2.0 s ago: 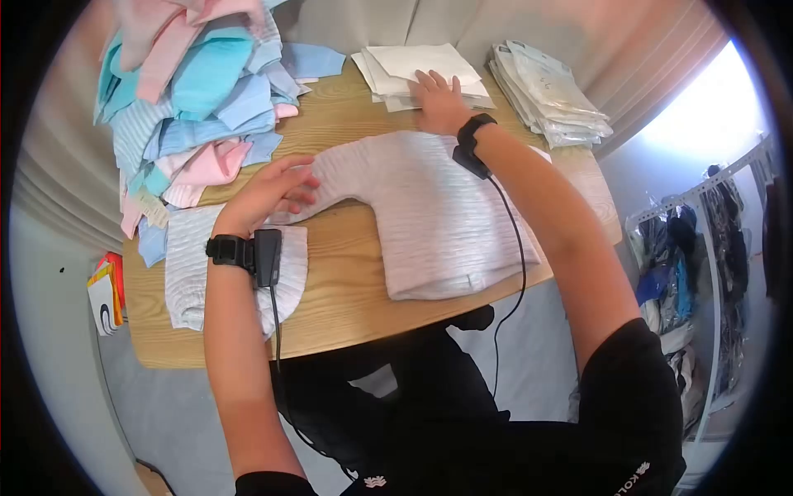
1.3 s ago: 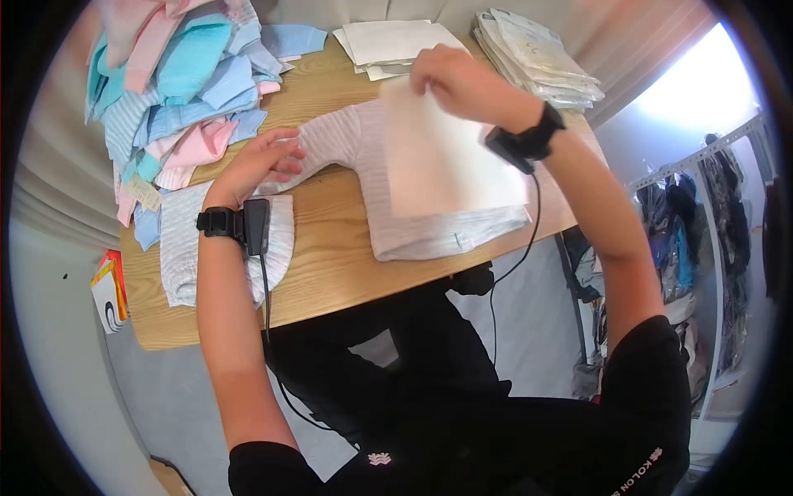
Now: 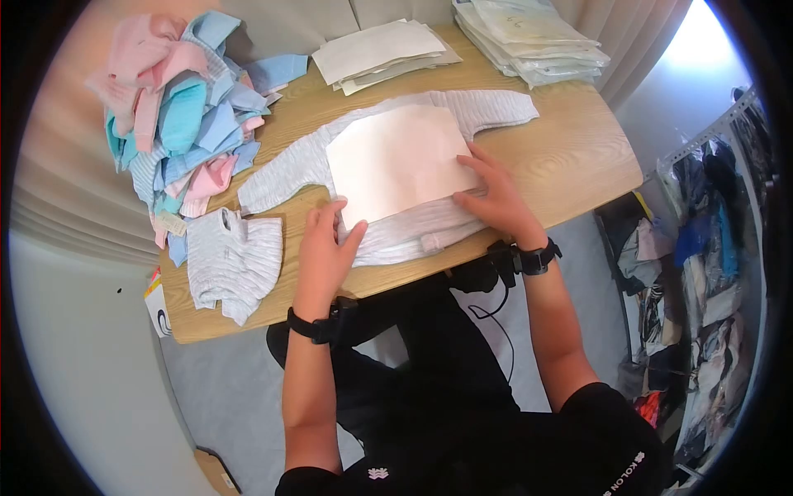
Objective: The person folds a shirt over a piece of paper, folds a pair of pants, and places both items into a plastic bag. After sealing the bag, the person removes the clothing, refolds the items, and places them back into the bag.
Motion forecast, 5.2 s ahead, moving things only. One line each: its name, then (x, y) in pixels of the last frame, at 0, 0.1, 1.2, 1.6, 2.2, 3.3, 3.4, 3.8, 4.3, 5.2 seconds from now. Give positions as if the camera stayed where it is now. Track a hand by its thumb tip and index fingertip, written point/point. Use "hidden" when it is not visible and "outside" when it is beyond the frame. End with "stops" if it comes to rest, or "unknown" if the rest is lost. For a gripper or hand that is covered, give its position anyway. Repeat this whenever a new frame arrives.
left hand: (360, 228)/(344, 205) (361, 227)/(345, 207) (357, 242)/(354, 218) (358, 242)/(353, 219) (356, 244)/(354, 221) (356, 243)/(348, 216) (356, 242)/(347, 216) (356, 242)/(347, 215) (357, 242)/(347, 215) (271, 189)/(267, 180)
right hand: (458, 196)/(460, 160) (459, 193)/(461, 159) (460, 187)/(472, 176) (460, 185)/(470, 173) (465, 181)/(469, 181) (468, 180)/(468, 177) (468, 180)/(468, 177) (468, 180)/(469, 176) (469, 180)/(469, 175) (504, 109)/(491, 105)

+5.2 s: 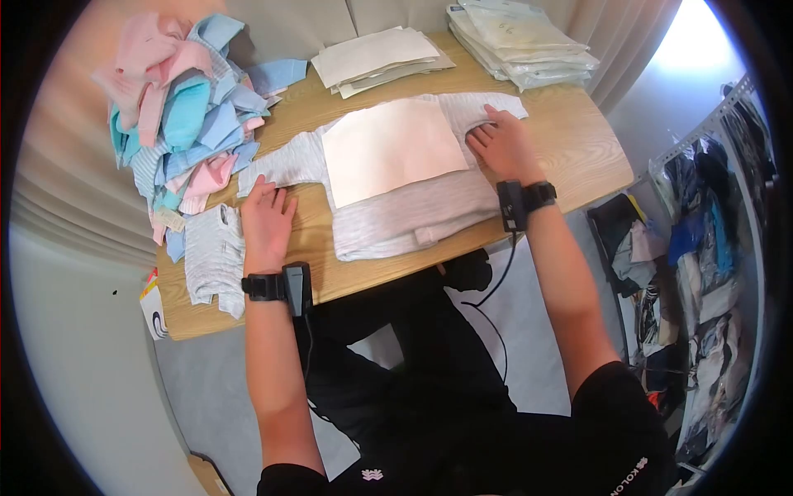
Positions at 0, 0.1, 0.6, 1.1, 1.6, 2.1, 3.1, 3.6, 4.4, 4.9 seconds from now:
light grey striped shirt: (409, 205) (410, 205) (396, 211) (398, 206) (401, 199) (401, 234) (390, 210) (381, 212) (440, 185) (505, 155)
white paper sheet: (394, 151) (394, 151) (394, 151) (394, 151) (378, 178) (398, 212) hidden hidden hidden hidden
light grey striped pants: (217, 257) (217, 257) (217, 257) (217, 257) (217, 257) (217, 257) (217, 257) (217, 257) (217, 257) (254, 254)
left hand: (270, 183)/(266, 177) (268, 180)/(267, 172) (283, 195)/(276, 175) (374, 193)/(361, 139) (364, 219)/(340, 165) (349, 305)/(347, 273) (325, 252)/(307, 237) (404, 278)/(389, 217) (324, 275)/(295, 244) (315, 302)/(300, 276)
right hand: (494, 110)/(482, 107) (483, 104)/(474, 97) (391, 190)/(386, 147) (393, 194)/(388, 149) (410, 172)/(405, 136) (491, 265)/(476, 230) (473, 210)/(481, 194) (453, 218)/(455, 198) (513, 183)/(512, 172) (594, 194)/(610, 182)

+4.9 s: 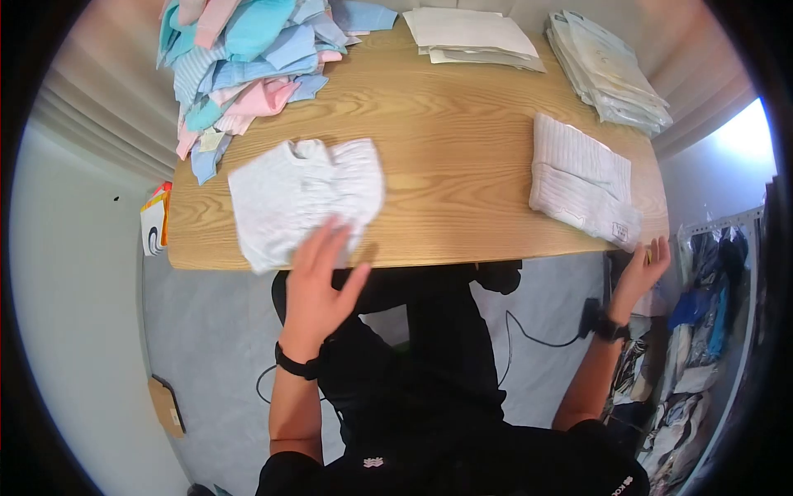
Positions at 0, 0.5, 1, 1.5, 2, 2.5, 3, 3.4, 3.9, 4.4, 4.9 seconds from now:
light grey striped pants: (307, 198) (374, 223) (390, 238) (419, 190) (413, 168) (421, 162) (417, 187) (414, 195) stops
left hand: (362, 270)/(352, 236) (357, 292)/(367, 252) (297, 223)/(277, 197) (379, 251)/(376, 206) (389, 206)/(369, 149) (334, 211)/(340, 167) (320, 282)/(333, 239) (314, 256)/(341, 227) (333, 248)/(349, 226) (341, 245)/(348, 225) (340, 246)/(348, 226)
right hand: (639, 243)/(655, 237) (473, 262)/(472, 232) (482, 241)/(487, 220) (463, 237)/(456, 194) (435, 197)/(442, 151) (488, 242)/(485, 183) (527, 259)/(494, 215) (513, 250)/(486, 224) (501, 244)/(475, 213) stops

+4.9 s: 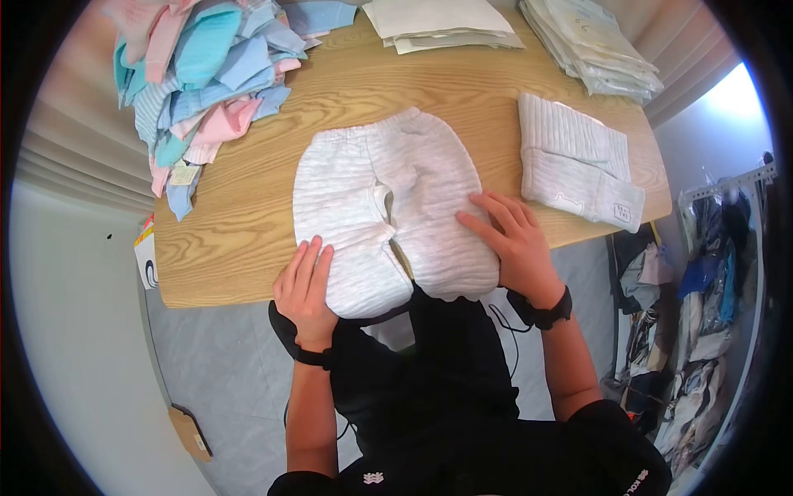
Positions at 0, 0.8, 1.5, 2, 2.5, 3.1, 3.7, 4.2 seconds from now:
left hand: (323, 271)/(329, 248) (324, 271)/(328, 248) (324, 271)/(329, 248) (324, 271)/(328, 249) (324, 271)/(328, 248) (324, 272)/(328, 249) (323, 273)/(329, 248) (331, 285)/(335, 259)
right hand: (493, 240)/(464, 214) (489, 242)/(464, 214) (491, 241)/(465, 216) (494, 242)/(466, 217) (490, 242)/(467, 218) (493, 242)/(469, 219) (492, 242)/(469, 219) (484, 254)/(471, 225)

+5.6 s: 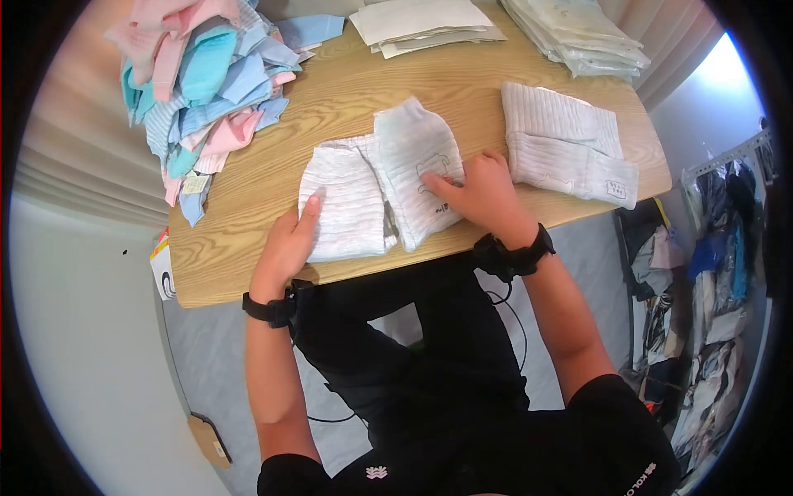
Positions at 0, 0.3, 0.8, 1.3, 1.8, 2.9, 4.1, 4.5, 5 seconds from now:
light grey striped pants: (382, 184) (383, 187) (385, 186) (391, 171) (374, 161) stops
clear plastic bag with yellow label: (576, 24) (576, 24) (576, 24) (576, 24) (576, 24) (343, 234) (380, 274) (289, 248) (236, 252)
left hand: (318, 196)/(317, 212) (313, 208)/(321, 213) (318, 209)/(295, 177) (337, 226)/(303, 185) (392, 239)/(381, 200) (264, 269)/(267, 229) (327, 360)/(310, 327) (268, 314)/(263, 297) (238, 288)/(249, 268)
right hand: (428, 183)/(461, 191) (434, 181)/(456, 187) (445, 179)/(458, 157) (443, 184)/(443, 161) (494, 114)/(493, 109) (475, 326)/(475, 324) (474, 265)/(472, 257) (481, 262)/(490, 230) (474, 229)/(484, 189)

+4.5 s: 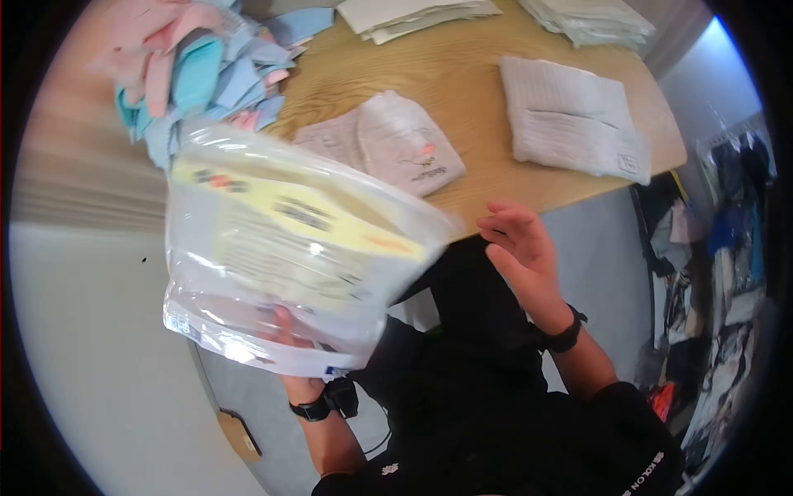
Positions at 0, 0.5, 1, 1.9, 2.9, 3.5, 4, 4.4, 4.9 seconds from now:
light grey striped pants: (378, 143) (378, 143) (339, 172) (428, 194) (427, 222) (413, 226) (419, 283) (412, 314) (382, 348)
clear plastic bag with yellow label: (291, 248) (242, 255) (240, 262) (257, 251) (257, 251) (257, 251) (257, 251) (256, 245) (341, 195)
left hand: (278, 313)/(274, 296) (250, 289)/(260, 268) (288, 277)/(276, 251) (376, 258)/(382, 230) (410, 233)/(385, 217) (376, 238)/(353, 207) (400, 275)/(375, 229) (291, 290)/(275, 265) (323, 293)/(321, 259)
right hand: (487, 250)/(494, 215) (478, 215)/(489, 171) (423, 146)/(419, 138) (457, 190)/(475, 135) (489, 191)/(519, 145) (447, 182)/(461, 138) (452, 289)/(445, 219) (440, 313)/(425, 261) (417, 340)/(392, 269)

